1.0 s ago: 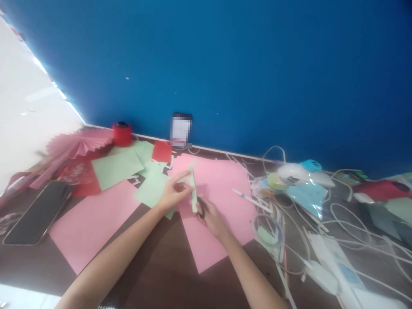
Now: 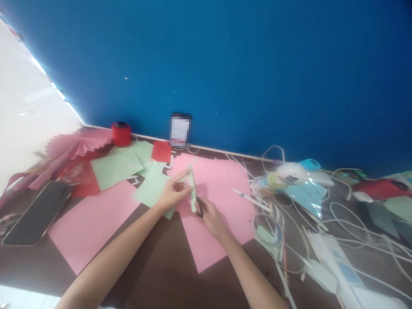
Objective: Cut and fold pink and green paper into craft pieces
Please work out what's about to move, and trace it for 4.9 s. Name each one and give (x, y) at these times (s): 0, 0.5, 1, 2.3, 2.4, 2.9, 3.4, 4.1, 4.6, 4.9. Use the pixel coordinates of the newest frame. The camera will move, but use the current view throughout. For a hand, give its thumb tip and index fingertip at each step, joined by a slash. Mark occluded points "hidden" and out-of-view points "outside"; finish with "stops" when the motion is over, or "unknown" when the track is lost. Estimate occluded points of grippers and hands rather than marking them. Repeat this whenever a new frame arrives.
black-handled scissors: (198, 201) (199, 201) (201, 200) (199, 199) (199, 200) (200, 200) (201, 199) (202, 198) (201, 197) (209, 192)
narrow green paper strip: (193, 191) (194, 192) (195, 195) (196, 196) (196, 196) (197, 196) (198, 198) (198, 200) (197, 201) (196, 205)
left hand: (191, 188)/(189, 170) (192, 189)/(190, 170) (194, 193)/(195, 176) (195, 194)/(194, 174) (195, 194)/(194, 174) (195, 195)/(195, 175) (196, 197)/(197, 176) stops
right hand: (194, 202)/(193, 206) (196, 201)/(196, 208) (199, 200)/(199, 208) (198, 199)/(196, 207) (197, 200)/(196, 207) (198, 200)/(195, 206) (199, 199)/(196, 206) (199, 199)/(196, 204) (198, 199)/(196, 204) (205, 195)/(203, 200)

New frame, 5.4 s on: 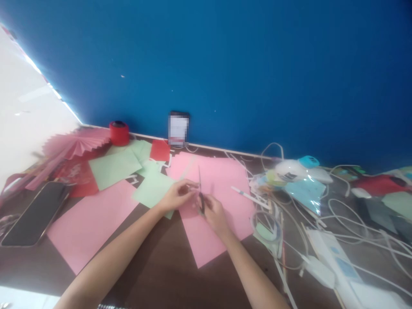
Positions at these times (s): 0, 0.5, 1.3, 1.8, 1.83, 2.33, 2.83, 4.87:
black-handled scissors: (201, 194) (201, 198) (204, 197) (205, 196) (206, 196) (210, 193) (199, 197) (205, 194)
narrow green paper strip: (192, 192) (181, 205) (180, 206) (178, 206) (178, 206) (177, 205) (177, 210) (161, 167)
left hand: (196, 191)/(198, 187) (193, 187)/(196, 184) (192, 188)/(197, 186) (192, 187)/(198, 186) (192, 187)/(198, 186) (189, 184)/(194, 182) (193, 188)/(195, 189) (161, 166)/(151, 152)

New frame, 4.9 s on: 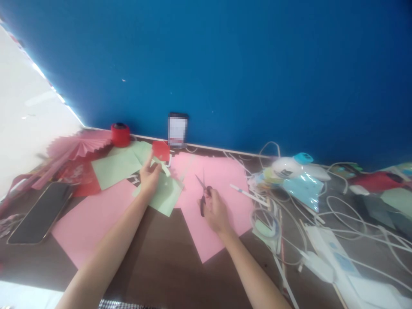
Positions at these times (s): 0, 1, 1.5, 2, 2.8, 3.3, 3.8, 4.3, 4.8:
black-handled scissors: (205, 192) (215, 190) (212, 191) stops
narrow green paper strip: (161, 166) (184, 162) (193, 159) (190, 159) (185, 159) (181, 165) (181, 165) (175, 161) (170, 161)
left hand: (161, 165)/(151, 152) (188, 163)/(185, 159) (189, 164)/(192, 157) (185, 166)/(187, 166) (186, 173)/(190, 166) (173, 187)/(175, 173) (175, 181)/(180, 183) (172, 179)/(176, 181) (186, 177)/(178, 175)
right hand: (200, 199)/(204, 193) (209, 194)/(207, 192) (208, 195)/(206, 194) stops

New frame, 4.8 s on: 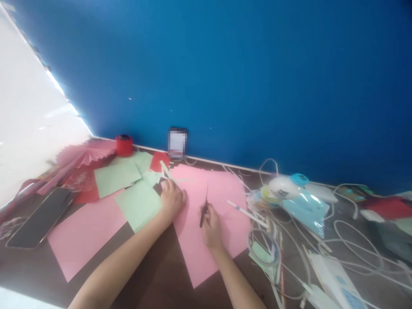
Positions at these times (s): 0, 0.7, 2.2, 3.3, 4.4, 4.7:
narrow green paper strip: (167, 173) (166, 173) (174, 174) (175, 180) (175, 180) (179, 179)
left hand: (183, 190)/(175, 187) (184, 188)/(174, 185) (177, 172)/(179, 173) (154, 182)/(153, 183) (174, 165)/(174, 173) (175, 172)/(175, 179)

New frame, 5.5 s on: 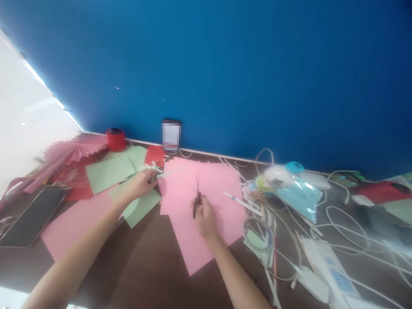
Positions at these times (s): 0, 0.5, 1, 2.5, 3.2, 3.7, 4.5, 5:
black-handled scissors: (198, 198) (197, 198) (197, 198) (198, 198) (195, 197) (216, 188) stops
green paper sheet: (136, 202) (136, 202) (136, 202) (133, 201) (121, 196) (152, 184) (185, 194) (185, 192)
left hand: (156, 180)/(157, 175) (147, 181)/(153, 175) (170, 179)/(175, 180) (127, 187)/(124, 182) (119, 179)/(121, 179) (135, 175)/(133, 175) (177, 211)/(186, 204) (170, 208)/(177, 207)
right hand: (193, 203)/(192, 201) (194, 202)/(192, 200) (195, 203)/(193, 202) (193, 203)/(192, 202) (196, 202)/(199, 196) (212, 197)/(212, 196) (199, 209)/(190, 204) (193, 212)/(189, 212)

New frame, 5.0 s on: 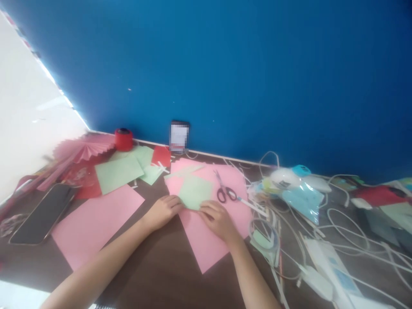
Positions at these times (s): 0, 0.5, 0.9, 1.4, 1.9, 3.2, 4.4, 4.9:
green paper sheet: (195, 193) (195, 194) (194, 192) (192, 194) (193, 195) (144, 168) stops
small green paper piece: (261, 240) (261, 240) (261, 240) (261, 240) (266, 246) (201, 164) (201, 168) (199, 167)
left hand: (179, 208)/(185, 207) (179, 206)/(181, 205) (175, 201)/(178, 201) (176, 207)/(178, 208) (177, 208)/(180, 209) (189, 184)/(189, 174) stops
right hand: (201, 212)/(197, 213) (203, 211)/(201, 213) (221, 213)/(217, 214) (274, 240)/(263, 235) (261, 240)/(254, 233) (213, 165)/(206, 163) (211, 174)/(203, 172) (211, 174)/(202, 170)

